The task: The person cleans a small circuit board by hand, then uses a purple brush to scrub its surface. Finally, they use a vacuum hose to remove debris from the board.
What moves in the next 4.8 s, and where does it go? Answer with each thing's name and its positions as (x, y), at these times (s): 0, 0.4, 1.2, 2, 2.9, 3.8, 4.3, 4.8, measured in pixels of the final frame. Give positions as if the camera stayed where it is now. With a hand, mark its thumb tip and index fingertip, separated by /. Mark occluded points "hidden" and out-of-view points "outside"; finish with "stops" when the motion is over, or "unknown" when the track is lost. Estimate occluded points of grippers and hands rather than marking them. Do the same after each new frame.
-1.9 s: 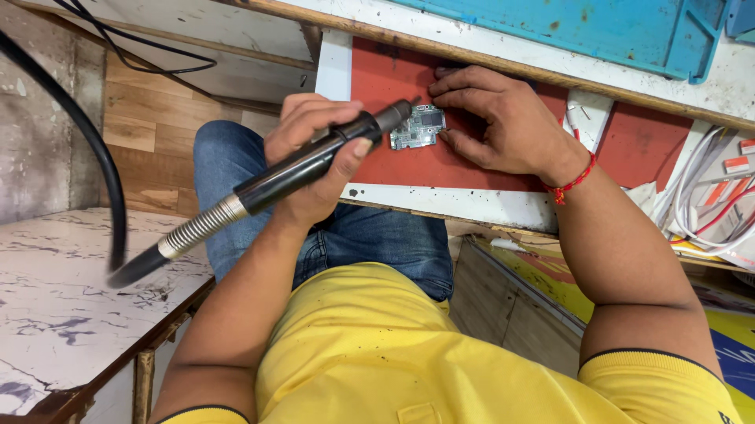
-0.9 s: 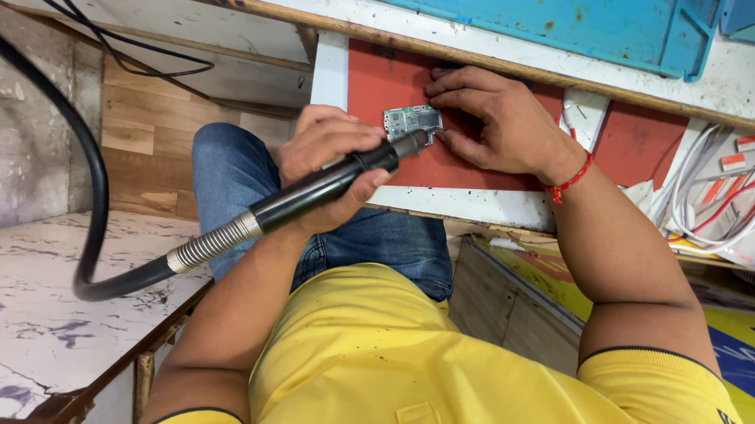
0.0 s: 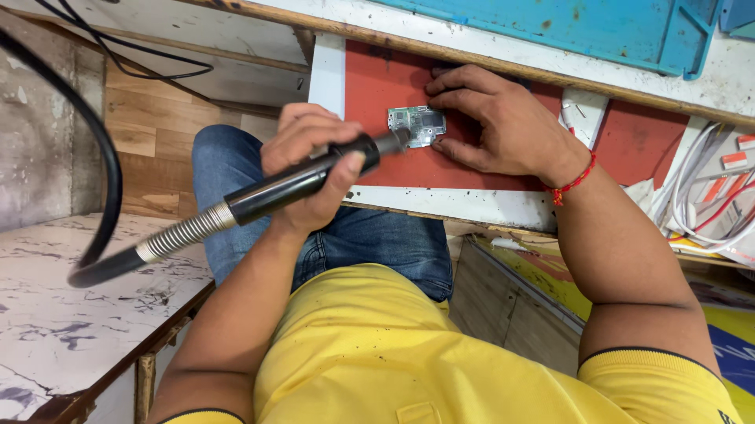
left hand: (361, 155)/(351, 132) (370, 164)/(360, 137) (357, 150)/(348, 127) (363, 156)/(354, 131) (366, 166)/(359, 139) (359, 151)/(350, 129) (367, 159)/(355, 130) (374, 167)/(364, 137)

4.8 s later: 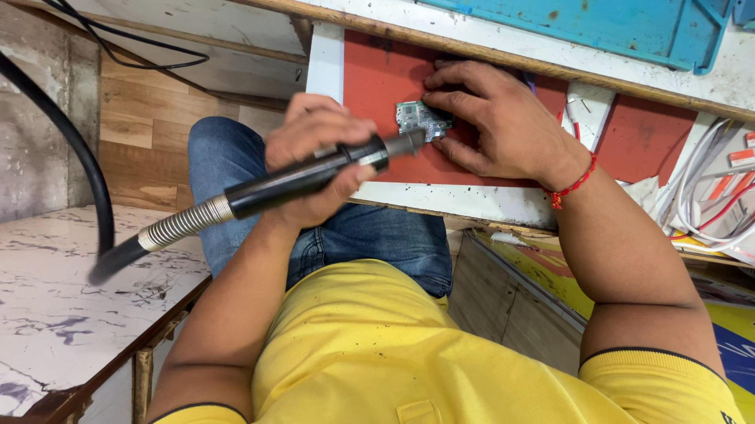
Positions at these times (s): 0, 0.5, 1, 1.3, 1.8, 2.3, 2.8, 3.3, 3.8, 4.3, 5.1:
black hot air gun with hose: (290, 183) (293, 186) (286, 179) (287, 173) (271, 189) (272, 177) (277, 181) (292, 191) (288, 183) stops
small green circuit board: (423, 120) (419, 120) (414, 125) (411, 125) (422, 116) (428, 114) (428, 115) (420, 127) (407, 121) stops
left hand: (374, 163)/(364, 131) (376, 169)/(367, 134) (373, 163)/(362, 129) (371, 156)/(357, 124) (355, 158)/(347, 134) (354, 145)/(341, 121) (358, 155)/(348, 131) (375, 168)/(366, 135) (372, 163)/(363, 134) (370, 170)/(360, 143) (375, 167)/(363, 138)

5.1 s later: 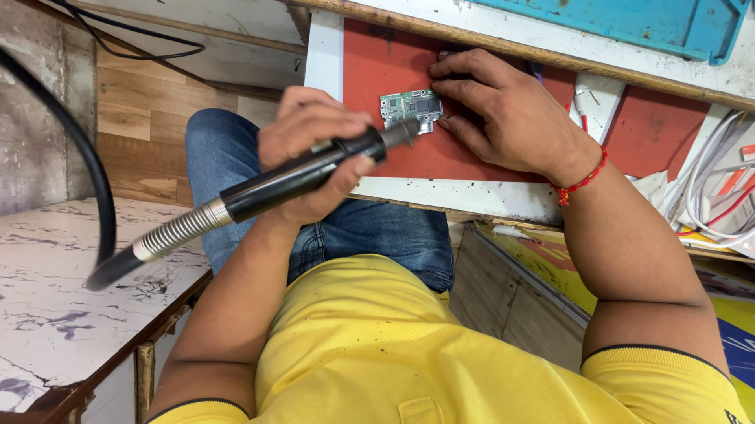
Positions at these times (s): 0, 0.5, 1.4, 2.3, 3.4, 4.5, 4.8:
small green circuit board: (410, 111) (409, 110) (410, 111) (432, 112) (431, 109) (415, 127) (413, 123)
right hand: (446, 124)/(434, 89) (446, 123)/(435, 88) (447, 124)/(435, 89) (449, 137)/(442, 85) (462, 123)/(468, 83) (444, 136)/(446, 98) (446, 136)/(445, 95)

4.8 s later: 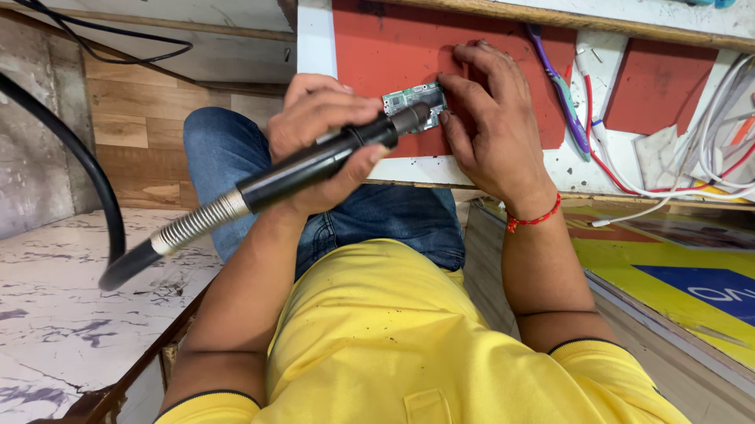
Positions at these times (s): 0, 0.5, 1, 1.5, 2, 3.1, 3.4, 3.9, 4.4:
small green circuit board: (414, 107) (416, 102) (430, 86) (427, 87) (415, 98) (415, 101) (415, 102) (425, 90) (436, 82)
left hand: (385, 148)/(370, 114) (383, 150)/(366, 117) (373, 144)/(358, 110) (374, 134)/(356, 104) (370, 138)/(355, 108) (379, 140)/(359, 110) (385, 148)/(371, 114) (381, 143)/(364, 111) (381, 152)/(366, 117)
right hand: (448, 118)/(445, 76) (445, 112)/(445, 72) (457, 99)/(462, 61) (457, 102)/(459, 64) (448, 111)/(447, 74) (446, 112)/(446, 76) (447, 115)/(444, 78) (455, 105)/(459, 68) (464, 102)/(469, 59)

